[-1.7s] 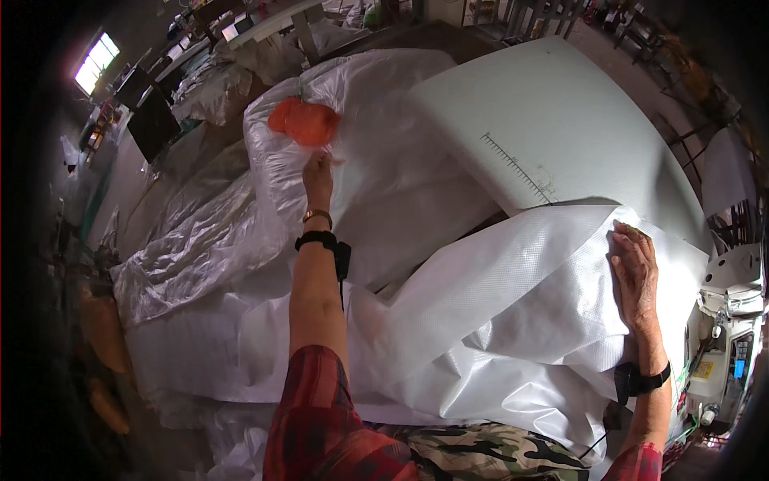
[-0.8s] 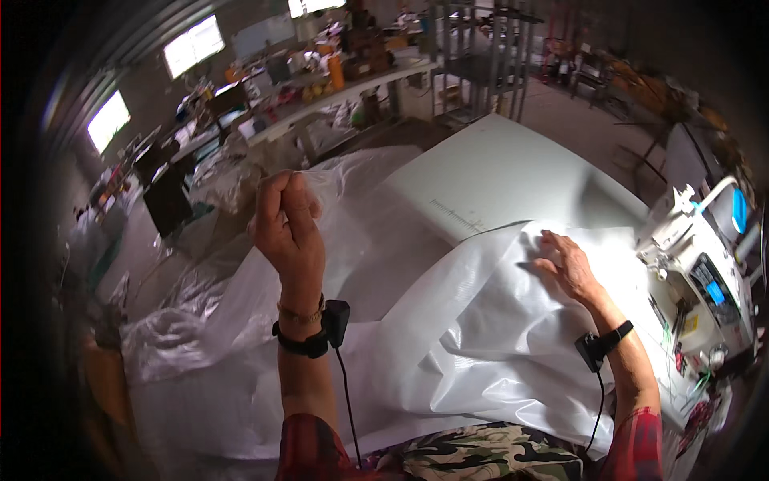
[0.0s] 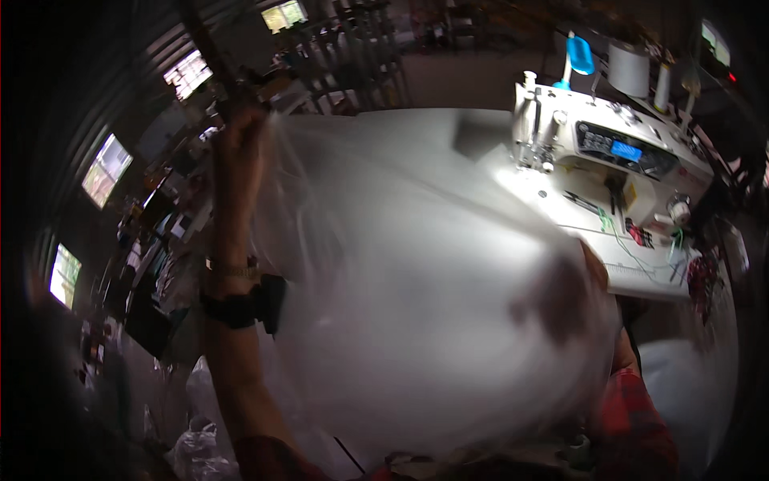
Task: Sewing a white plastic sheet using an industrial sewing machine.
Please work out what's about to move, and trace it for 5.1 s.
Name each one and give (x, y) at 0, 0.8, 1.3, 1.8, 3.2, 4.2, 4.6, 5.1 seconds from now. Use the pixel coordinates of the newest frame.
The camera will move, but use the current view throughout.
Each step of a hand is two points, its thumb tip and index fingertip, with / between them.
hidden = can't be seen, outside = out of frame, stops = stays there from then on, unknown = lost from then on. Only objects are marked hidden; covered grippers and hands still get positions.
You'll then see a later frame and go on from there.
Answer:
translucent plastic sheet: (421, 301) (434, 288) (457, 274) (467, 268) (484, 280) (509, 286) stops
left hand: (264, 112)/(268, 128) (375, 196)/(369, 173) (448, 158)/(436, 145) (457, 162)/(453, 163) (475, 177)/(470, 180) (498, 195)/(487, 197) (494, 194)/(484, 196) (495, 189)/(482, 195)
right hand: (529, 296)/(519, 286) (499, 238)/(500, 217) (502, 245)/(501, 229) (520, 237)/(523, 237) (569, 286)/(578, 265) (545, 173)/(539, 157) (545, 164)/(541, 154) (545, 163)/(545, 163)

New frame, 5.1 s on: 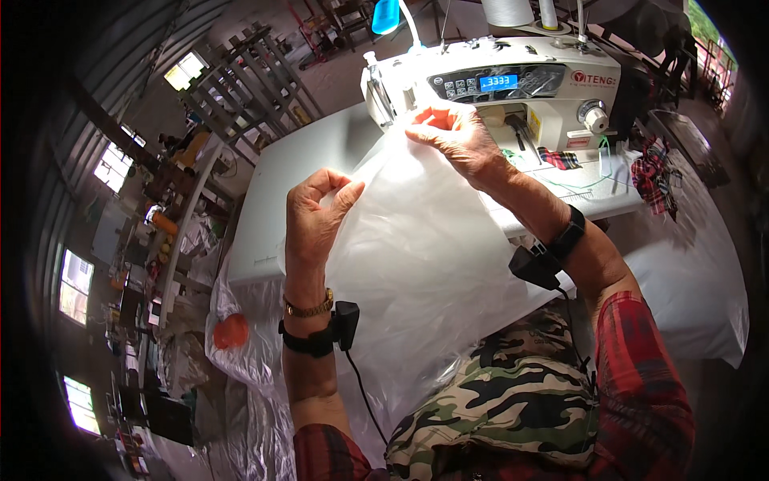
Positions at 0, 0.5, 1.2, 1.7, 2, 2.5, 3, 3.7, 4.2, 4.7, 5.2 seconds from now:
translucent plastic sheet: (408, 271) (411, 274) (415, 280) (422, 277) (419, 284) (415, 292) (419, 293) (433, 271) (432, 274) (426, 284) (421, 276)
left hand: (361, 183)/(352, 194) (356, 175)/(349, 171) (406, 160)/(374, 187) (399, 158)/(392, 169) (394, 150)/(395, 163) (400, 159)/(406, 168) (416, 160)/(420, 171) (421, 167)/(411, 175) (413, 169)/(406, 169) (436, 209)/(425, 183) (430, 202)/(420, 175)
right hand: (405, 135)/(409, 134) (409, 134)/(410, 132) (408, 139)/(406, 118) (410, 172)/(416, 186) (410, 181)/(419, 180) (426, 196)/(409, 166) (439, 210)/(426, 186) (430, 178)/(428, 177) (429, 190)/(426, 183) (427, 187)/(422, 178) (425, 183)/(422, 173)

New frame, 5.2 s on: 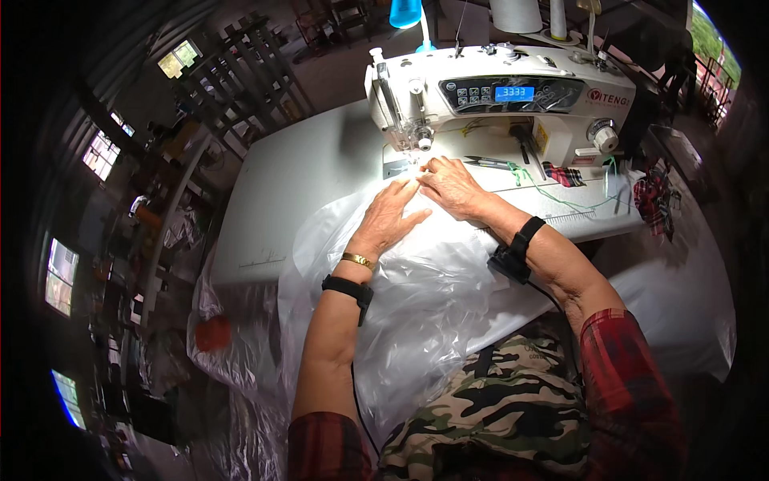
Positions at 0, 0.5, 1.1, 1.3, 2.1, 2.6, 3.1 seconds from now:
translucent plastic sheet: (415, 289) (410, 284) (392, 299) (394, 307) (380, 315) (376, 322) (380, 323)
left hand: (428, 213)/(418, 182) (423, 206)/(415, 179) (420, 211)/(410, 192) (410, 259)/(394, 228) (349, 413)/(294, 393) (360, 416)/(306, 401) (372, 405)/(342, 396)
right hand: (422, 191)/(420, 180) (422, 189)/(427, 184) (427, 186)/(430, 179) (431, 187)/(430, 175) (488, 283)/(486, 272) (511, 264)/(511, 260) (507, 254)/(510, 257)

